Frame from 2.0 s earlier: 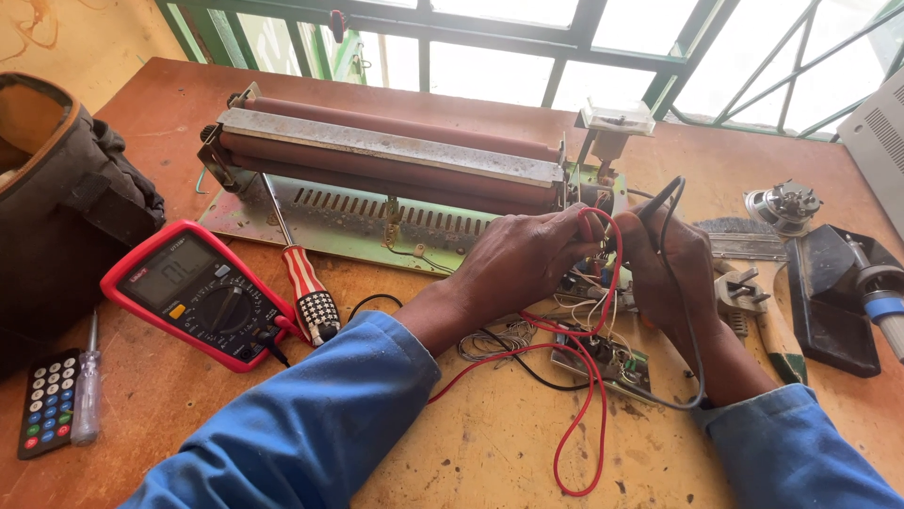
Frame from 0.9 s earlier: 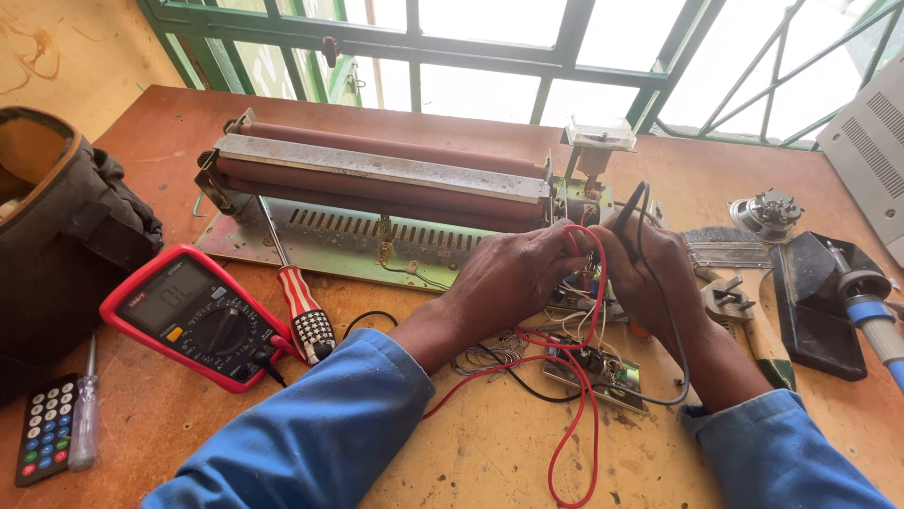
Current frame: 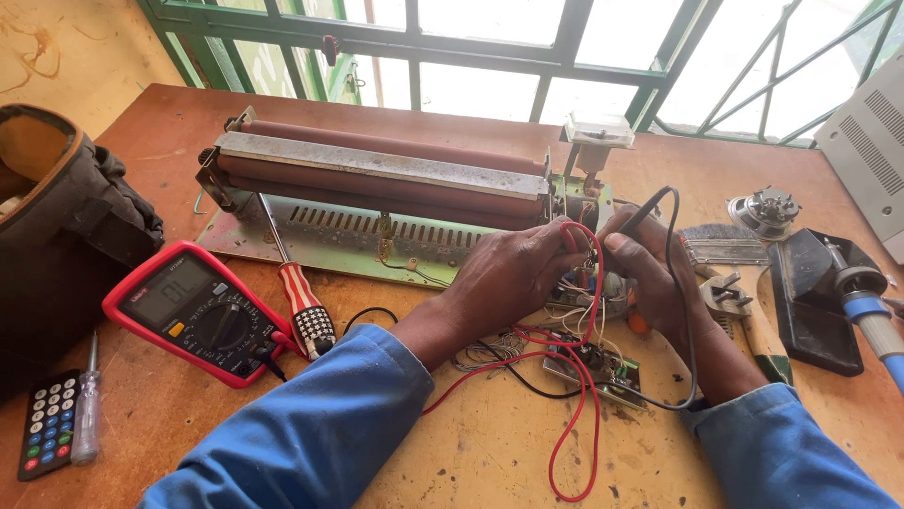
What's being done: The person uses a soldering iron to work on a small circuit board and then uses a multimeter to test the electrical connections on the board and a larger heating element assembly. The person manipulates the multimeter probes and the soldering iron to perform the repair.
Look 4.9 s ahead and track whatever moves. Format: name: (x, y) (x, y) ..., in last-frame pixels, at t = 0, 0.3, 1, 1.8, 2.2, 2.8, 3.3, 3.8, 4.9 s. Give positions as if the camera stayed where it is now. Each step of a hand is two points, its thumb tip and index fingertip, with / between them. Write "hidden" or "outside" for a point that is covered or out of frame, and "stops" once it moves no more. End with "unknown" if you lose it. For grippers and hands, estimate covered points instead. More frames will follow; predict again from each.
right hand: (600, 236)/(587, 245) (604, 229)/(594, 240) (601, 229)/(599, 240) (614, 219)/(601, 238) (611, 223)/(605, 236) (608, 224)/(605, 238) (611, 226)/(609, 238) (600, 224)/(606, 242) (601, 226)/(601, 240)

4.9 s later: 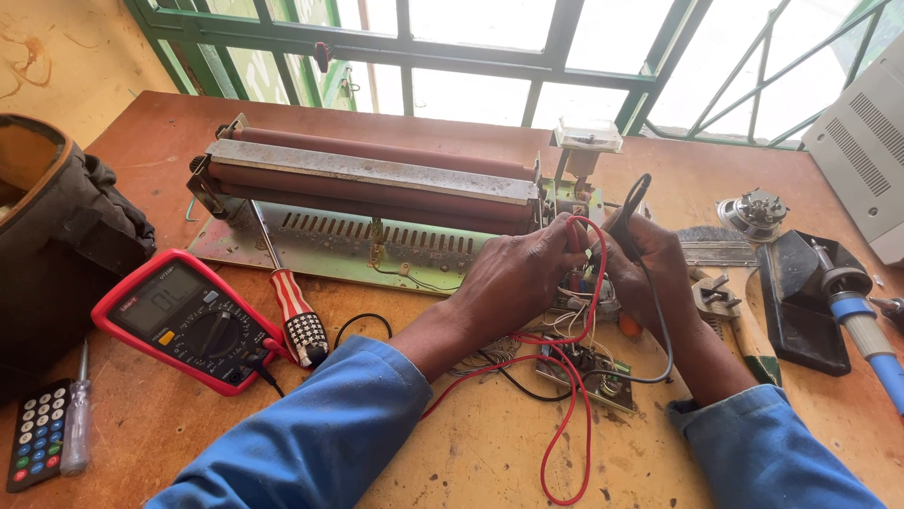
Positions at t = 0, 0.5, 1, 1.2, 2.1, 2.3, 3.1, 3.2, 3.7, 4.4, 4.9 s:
red multimeter probe: (573, 235) (578, 236) (566, 253) (544, 244) (494, 220) (495, 216) (509, 221) (490, 263) (476, 286) (492, 291) (487, 292)
black multimeter probe: (624, 215) (627, 218) (631, 219) (644, 231) (615, 224) (599, 252) (616, 241) (628, 237) (717, 218) (596, 274) (586, 273)
left hand: (574, 257)/(575, 245) (573, 260)/(573, 246) (577, 262)/(575, 255) (563, 248)/(570, 237) (518, 217)/(513, 212) (514, 213)/(512, 207) (530, 226)/(522, 221) (533, 263)/(519, 261) (500, 289)/(498, 288) (511, 292)/(507, 286) (511, 297)/(506, 292)
right hand: (592, 230)/(592, 243) (590, 232)/(589, 246) (594, 236)/(596, 249) (607, 229)/(603, 251) (599, 223)/(580, 203) (567, 256)/(559, 229) (573, 229)/(581, 226) (593, 219)/(600, 221) (656, 206)/(641, 195) (557, 282)/(554, 281) (552, 283)/(551, 283)

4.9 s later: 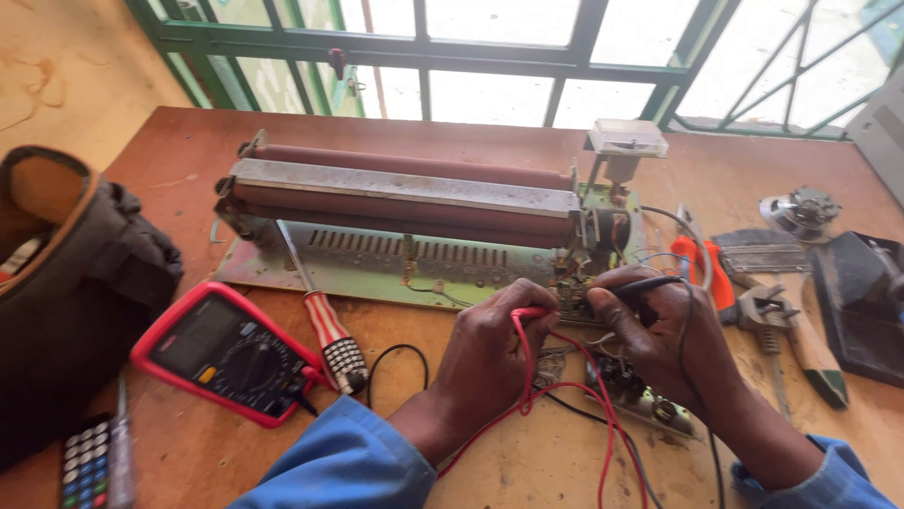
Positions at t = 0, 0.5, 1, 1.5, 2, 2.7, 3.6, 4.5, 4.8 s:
red multimeter probe: (531, 312) (537, 310) (535, 312) (536, 315) (536, 312) (546, 313) (548, 314) (547, 310) (553, 294)
black multimeter probe: (634, 287) (644, 282) (632, 290) (634, 290) (650, 284) (633, 285) (634, 278) (661, 273) (644, 276)
left hand: (557, 317)/(552, 312) (541, 316)/(546, 314) (555, 315)/(550, 316) (558, 317)/(553, 318) (557, 316)/(552, 318) (563, 307)/(575, 304) (569, 313)/(573, 300) (576, 310)/(579, 295) (580, 299)/(581, 292)
right hand: (597, 298)/(595, 298) (603, 291)/(601, 289) (597, 299)/(593, 298) (597, 298)/(591, 296) (612, 286)/(604, 287) (602, 284)/(591, 282) (601, 282)/(599, 288) (618, 275)/(614, 285) (610, 280)/(608, 286)

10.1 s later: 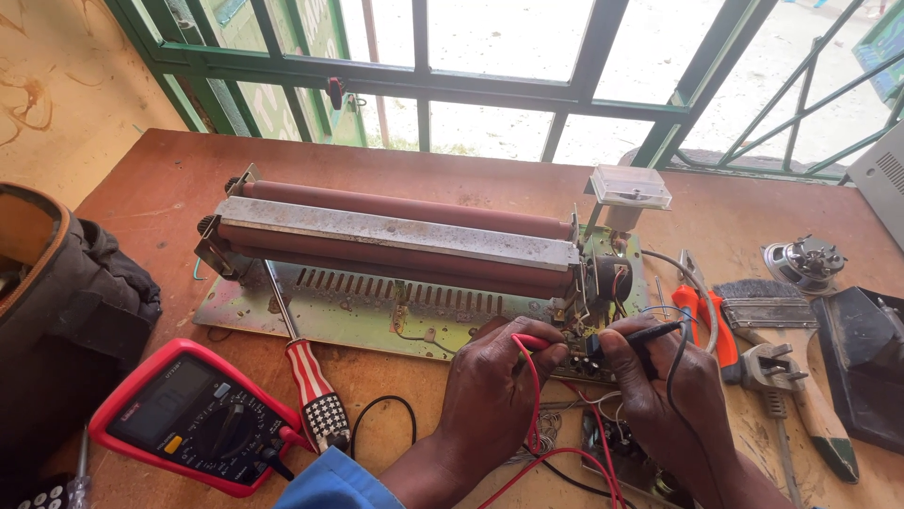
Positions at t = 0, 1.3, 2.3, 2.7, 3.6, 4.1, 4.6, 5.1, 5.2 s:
red multimeter probe: (531, 342) (536, 333) (542, 370) (563, 373) (574, 390) stops
black multimeter probe: (647, 334) (647, 329) (665, 393) (748, 324) (672, 353) (669, 347) (673, 346) (666, 346) (664, 344)
left hand: (562, 346)/(559, 346) (566, 343)/(559, 344) (579, 371)/(582, 360) (591, 380)/(597, 366) (599, 395)/(597, 386) (596, 391)/(599, 383) stops
right hand: (609, 340)/(608, 340) (615, 353)/(611, 329) (630, 371)/(619, 362) (696, 322)/(686, 316) (629, 361)/(630, 361) (630, 354)/(629, 361) (633, 352)/(631, 350) (628, 352)/(627, 358) (626, 351)/(628, 362)

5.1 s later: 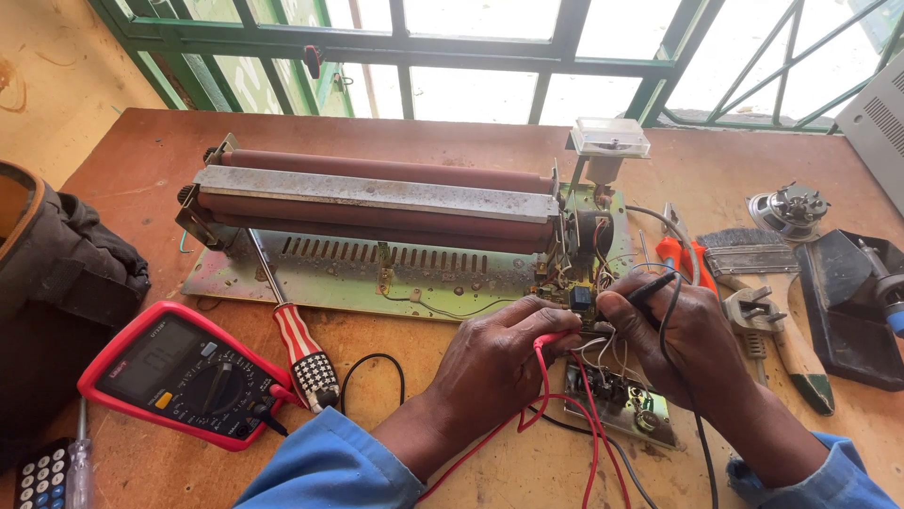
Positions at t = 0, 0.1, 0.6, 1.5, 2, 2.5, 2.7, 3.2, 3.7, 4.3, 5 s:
red multimeter probe: (548, 338) (548, 337) (548, 334) (549, 335) (552, 336) (553, 338) (553, 338) (553, 331) (552, 325) (561, 260) (589, 334)
black multimeter probe: (644, 293) (642, 291) (642, 290) (643, 298) (642, 295) (642, 296) (640, 298) (638, 299) (629, 281) (621, 235) (755, 223)
left hand: (575, 336)/(578, 325) (574, 335)/(578, 324) (571, 334)/(576, 325) (577, 337)/(573, 327) (575, 338)/(576, 330) (576, 340)/(579, 331) (576, 340)/(579, 333) (577, 340)/(578, 327) (580, 337)/(577, 330) (587, 287)/(577, 283) (601, 391)/(625, 362)
right hand: (607, 300)/(607, 308) (605, 300)/(609, 311) (604, 298)/(606, 314) (610, 304)/(608, 309) (606, 302)/(606, 314) (604, 302)/(604, 319) (602, 303)/(607, 323) (604, 303)/(607, 320) (600, 288)/(609, 304) (594, 254)/(600, 270) (711, 215)/(684, 217)

